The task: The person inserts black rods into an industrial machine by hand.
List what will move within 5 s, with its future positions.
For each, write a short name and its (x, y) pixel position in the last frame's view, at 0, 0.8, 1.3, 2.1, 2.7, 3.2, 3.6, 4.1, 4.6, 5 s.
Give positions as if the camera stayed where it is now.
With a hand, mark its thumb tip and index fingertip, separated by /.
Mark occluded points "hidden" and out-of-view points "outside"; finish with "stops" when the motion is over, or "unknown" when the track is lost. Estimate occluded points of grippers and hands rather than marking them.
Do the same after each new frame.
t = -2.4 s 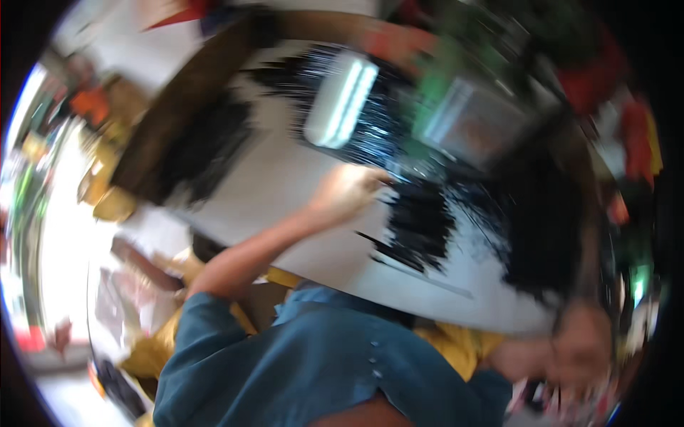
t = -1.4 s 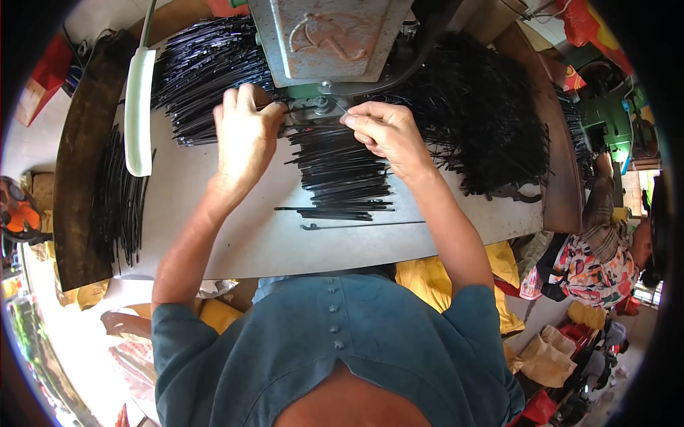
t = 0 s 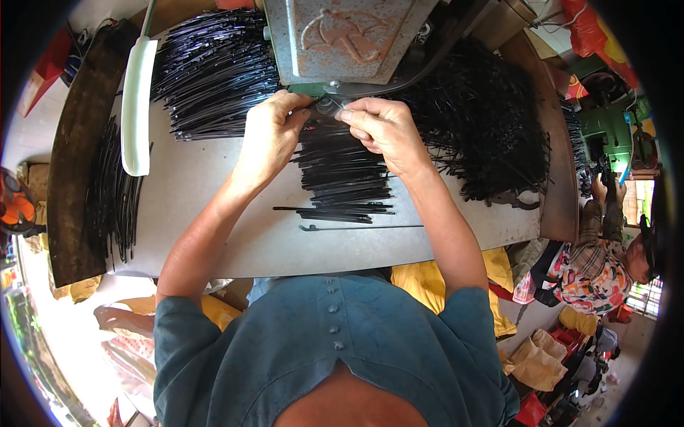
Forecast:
black folding rib assembly: (314, 102) (318, 100) (321, 102) (364, 136) (373, 106) (378, 105) (378, 104) (380, 105) (380, 102) (314, 139)
black metal rod: hidden hidden hidden hidden (282, 107) (304, 103) (306, 102) (309, 102) (305, 97) (233, 176)
left hand: (305, 113)/(309, 101) (289, 122)/(306, 101) (288, 124)/(306, 102) (252, 141)/(257, 132) (253, 126)/(272, 110) (291, 114)/(297, 101) unknown

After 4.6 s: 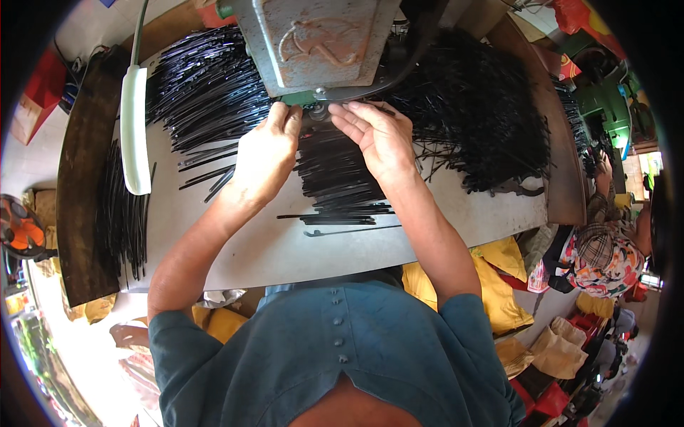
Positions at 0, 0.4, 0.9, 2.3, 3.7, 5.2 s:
black folding rib assembly: (376, 107) (316, 148) (414, 180) (510, 266) (511, 284) (504, 252)
black metal rod: (303, 109) (241, 191) hidden hidden hidden hidden
left hand: (282, 138)/(294, 108) (262, 147)/(258, 156) (398, 195)/(400, 196) (478, 260)/(475, 257) (482, 280)/(470, 276) (466, 237)/(459, 233)
right hand: (357, 102)/(357, 102) (325, 136)/(326, 143) (399, 181)/(400, 180) (510, 277)/(514, 261) (512, 284)/(515, 263) (508, 266)/(509, 252)

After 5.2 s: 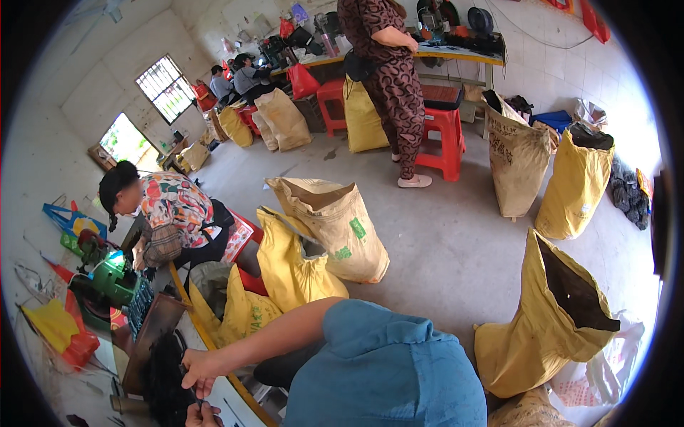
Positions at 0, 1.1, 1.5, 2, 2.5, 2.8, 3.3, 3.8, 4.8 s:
black folding rib assembly: (190, 382) (192, 388) (192, 387) (191, 383) (201, 370) (205, 370) (201, 366) (196, 366) (195, 371)
left hand: (204, 402)/(208, 404) (206, 406)/(209, 407) (206, 405)/(208, 406) (204, 399)/(208, 400) (209, 390)/(213, 395) (211, 387)/(216, 389) (207, 383)/(213, 386) (204, 383)/(209, 388) (203, 389)/(206, 391)
right hand: (187, 385)/(188, 380) (188, 388)/(190, 383) (188, 388)/(191, 383) (187, 379)/(190, 376) (195, 362)/(198, 363) (199, 366)/(203, 368) (195, 364)/(199, 365) (191, 366)/(195, 366) (190, 370)/(194, 369)

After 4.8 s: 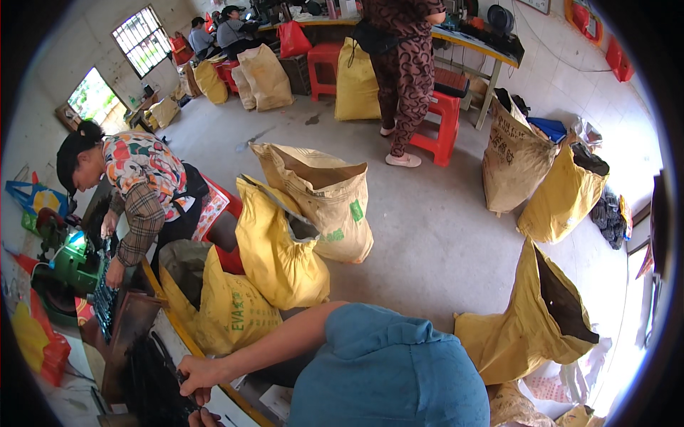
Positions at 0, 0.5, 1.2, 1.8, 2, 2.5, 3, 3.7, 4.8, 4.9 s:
black folding rib assembly: (189, 391) (190, 394) outside outside outside outside outside outside outside outside
left hand: (202, 409)/(204, 410) (203, 412)/(204, 411) outside outside outside outside outside outside stops
right hand: (185, 392)/(188, 389) (187, 395)/(189, 392) outside outside outside outside outside outside (160, 399)/(157, 402) (158, 396)/(154, 399)

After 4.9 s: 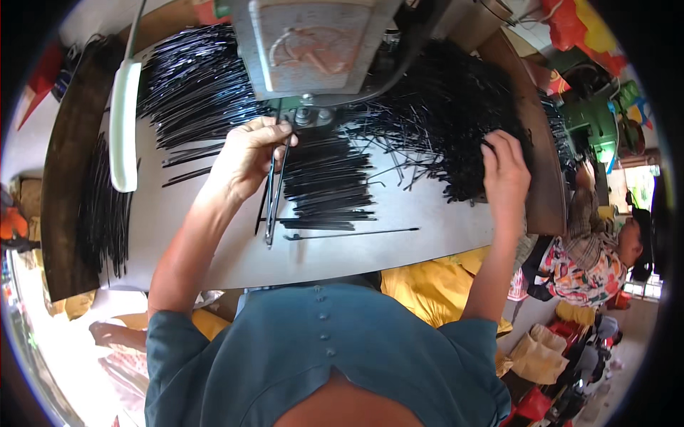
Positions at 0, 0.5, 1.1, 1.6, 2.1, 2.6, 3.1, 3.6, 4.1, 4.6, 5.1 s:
black folding rib assembly: (276, 192) (269, 194) (257, 197) (256, 196) (260, 195) (260, 195) (261, 194) (254, 197) (271, 190) (279, 197) (266, 197)
long thin black rod: hidden hidden (360, 184) (367, 182) (363, 182) (357, 184) (356, 185) (346, 190) (317, 191) (308, 197) hidden
black metal rod: (266, 184) (260, 184) (253, 175) (254, 176) (259, 177) (259, 177) (260, 176) (252, 179) (266, 173) (273, 178) hidden
left hand: (283, 126)/(284, 128) (291, 135)/(287, 140) (285, 135)/(284, 134) (285, 136)/(286, 129) (288, 137)/(288, 130) (289, 138)/(289, 130) (290, 136)/(290, 129) (284, 141)/(281, 148) (293, 132)/(289, 137) (296, 132)/(282, 130) (292, 129)/(279, 127)
right hand: (489, 147)/(491, 139) (474, 151)/(476, 141) (311, 117)/(306, 124) (313, 114)/(307, 122) (309, 115)/(305, 124) (310, 116)/(304, 125) (310, 116)/(305, 123) (313, 124)/(310, 136) (304, 116)/(300, 128) (304, 117)/(300, 131) (386, 145)/(387, 133)

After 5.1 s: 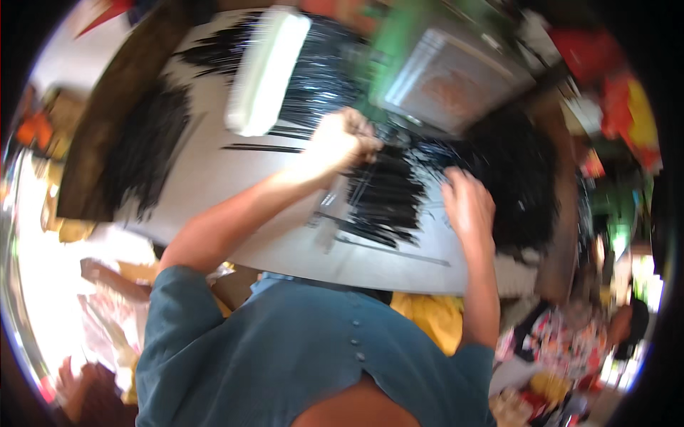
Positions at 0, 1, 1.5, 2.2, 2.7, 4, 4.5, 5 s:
black metal rod: hidden hidden hidden (365, 128) (365, 128) (378, 131) (401, 160) (435, 154)
black metal rod: hidden hidden hidden (266, 147) (266, 147) (266, 147) (285, 150) (372, 131)
left hand: (378, 142)/(367, 136) (410, 200)/(408, 191) (408, 196)/(405, 187) (346, 139)/(352, 128) (353, 136)/(356, 126) (366, 146)/(364, 136) (294, 149)/(299, 146) (350, 137)/(358, 125)
right hand: (446, 185)/(448, 174) (459, 170)/(460, 165) (445, 158)/(443, 153) (406, 149)/(398, 149) (396, 147)/(387, 149) (396, 142)/(385, 147) (422, 144)/(410, 147) (420, 146)/(416, 144)

